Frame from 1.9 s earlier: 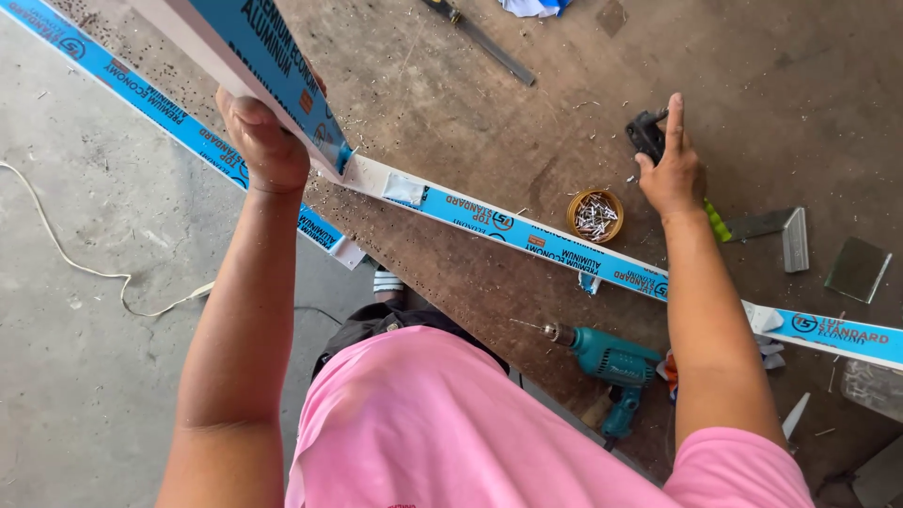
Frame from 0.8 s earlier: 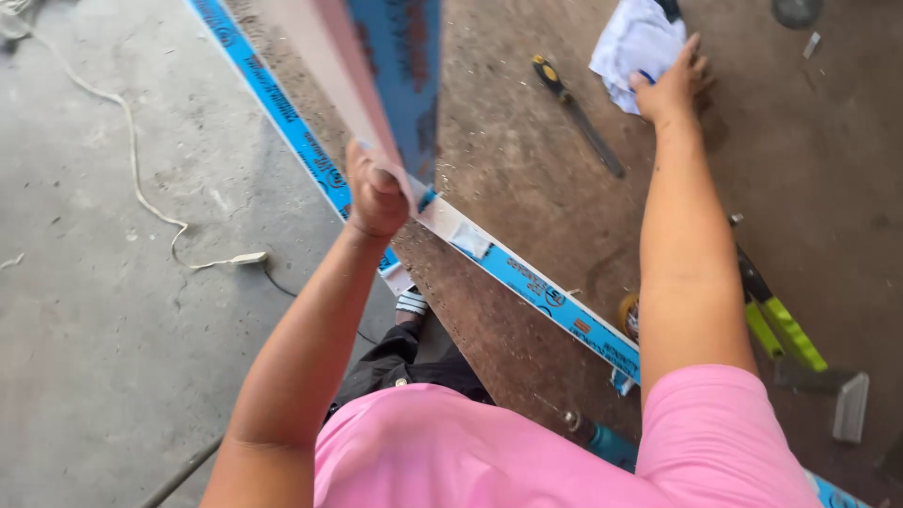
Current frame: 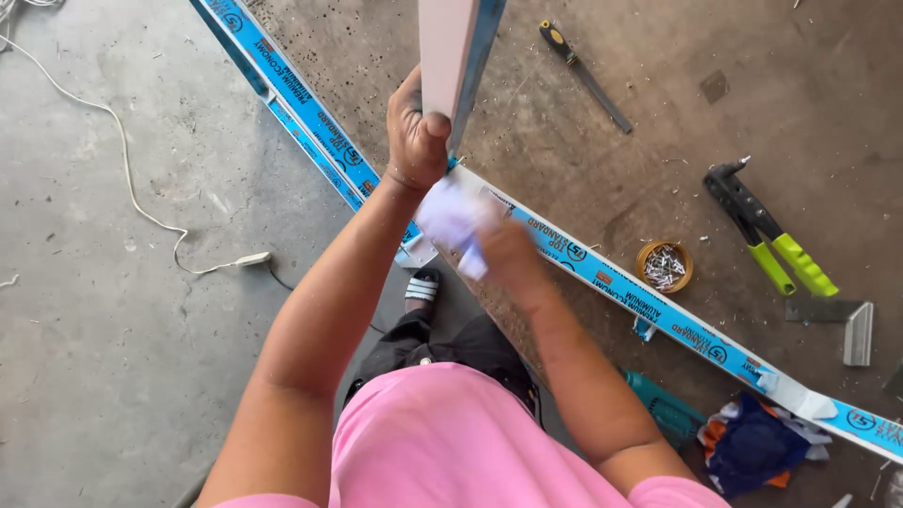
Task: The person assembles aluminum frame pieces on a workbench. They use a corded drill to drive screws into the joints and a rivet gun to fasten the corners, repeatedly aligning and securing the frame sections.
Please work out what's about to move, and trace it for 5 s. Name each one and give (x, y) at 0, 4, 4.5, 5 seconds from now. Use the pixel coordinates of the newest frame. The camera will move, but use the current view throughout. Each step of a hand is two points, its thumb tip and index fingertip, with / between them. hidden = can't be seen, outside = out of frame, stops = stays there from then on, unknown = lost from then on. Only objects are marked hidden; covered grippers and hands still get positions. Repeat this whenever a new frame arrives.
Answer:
white and blue cloth: (457, 222) (649, 216) stops
teal corded drill: (663, 409) (513, 148) (506, 152) (497, 157)
aluminum frame with blue film: (564, 250) hidden (531, 240) (531, 245)
right hand: (477, 231)/(486, 201) (550, 182)/(543, 137) (548, 185)/(531, 133) (549, 187)/(520, 126)

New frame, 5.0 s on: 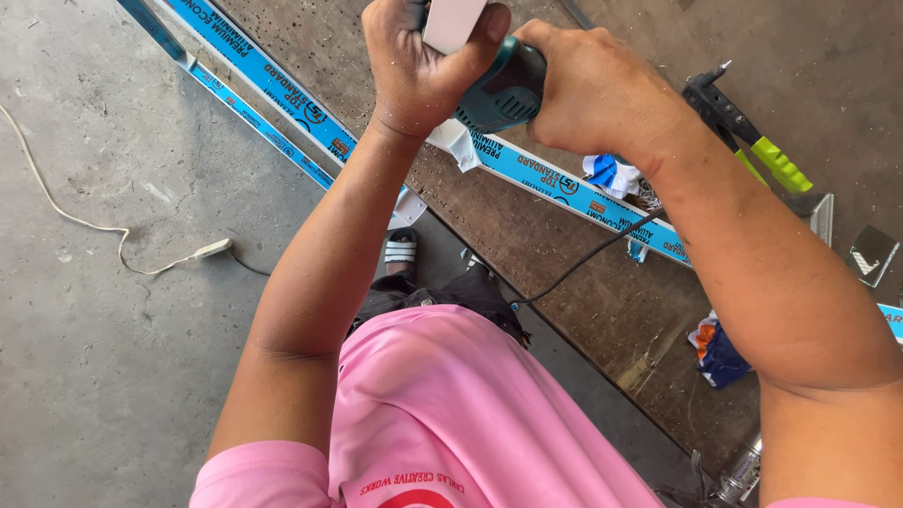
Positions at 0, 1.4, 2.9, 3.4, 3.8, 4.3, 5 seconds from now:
rivet gun with green handles: (744, 133) (744, 133) (744, 133) (571, 187) (481, 192) (479, 190) (469, 189)
teal corded drill: (504, 87) (485, 111) (673, 428) stops
aluminum frame with blue film: (550, 181) (555, 188) (604, 193) (543, 182) (541, 205) (530, 210) (527, 208)
left hand: (493, 13)/(447, 22) (482, 14)/(446, 21) (434, 17)/(424, 52) (480, 8)/outside (483, 16)/outside (481, 16)/outside (486, 15)/outside
right hand: (559, 116)/(515, 53) (520, 132)/(486, 75) (708, 165)/(782, 121) (573, 229)/(552, 200) (489, 229)/(468, 203) (490, 226)/(467, 206) (452, 191)/(462, 203)

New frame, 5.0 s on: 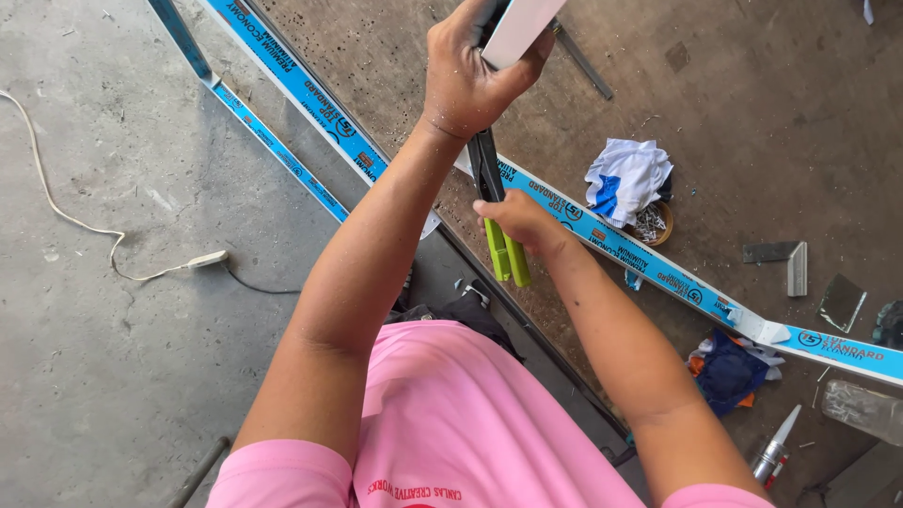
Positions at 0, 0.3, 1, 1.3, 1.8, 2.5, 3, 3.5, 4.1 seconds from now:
rivet gun with green handles: (494, 200) (490, 195) (492, 201) (497, 208) (501, 201) (494, 198) (493, 201) (577, 325) (751, 405)
aluminum frame with blue film: (560, 206) (553, 206) (530, 207) (495, 180) (502, 175) (549, 207) (548, 208) (599, 209) (620, 231)
left hand: (542, 40)/(522, 16) (543, 40)/(527, 4) (548, 45)/(532, 0) (545, 42)/(529, 1) (548, 44)/outside (553, 45)/outside (548, 44)/outside (504, 43)/(462, 16) (480, 22)/outside
right hand: (473, 205)/(481, 218) (468, 207)/(486, 213) (467, 202)/(489, 210) (472, 196)/(497, 219) (479, 203)/(500, 214) (471, 199)/(490, 207) (464, 193)/(483, 215) (570, 353)/(611, 364) (733, 413)/(741, 426)

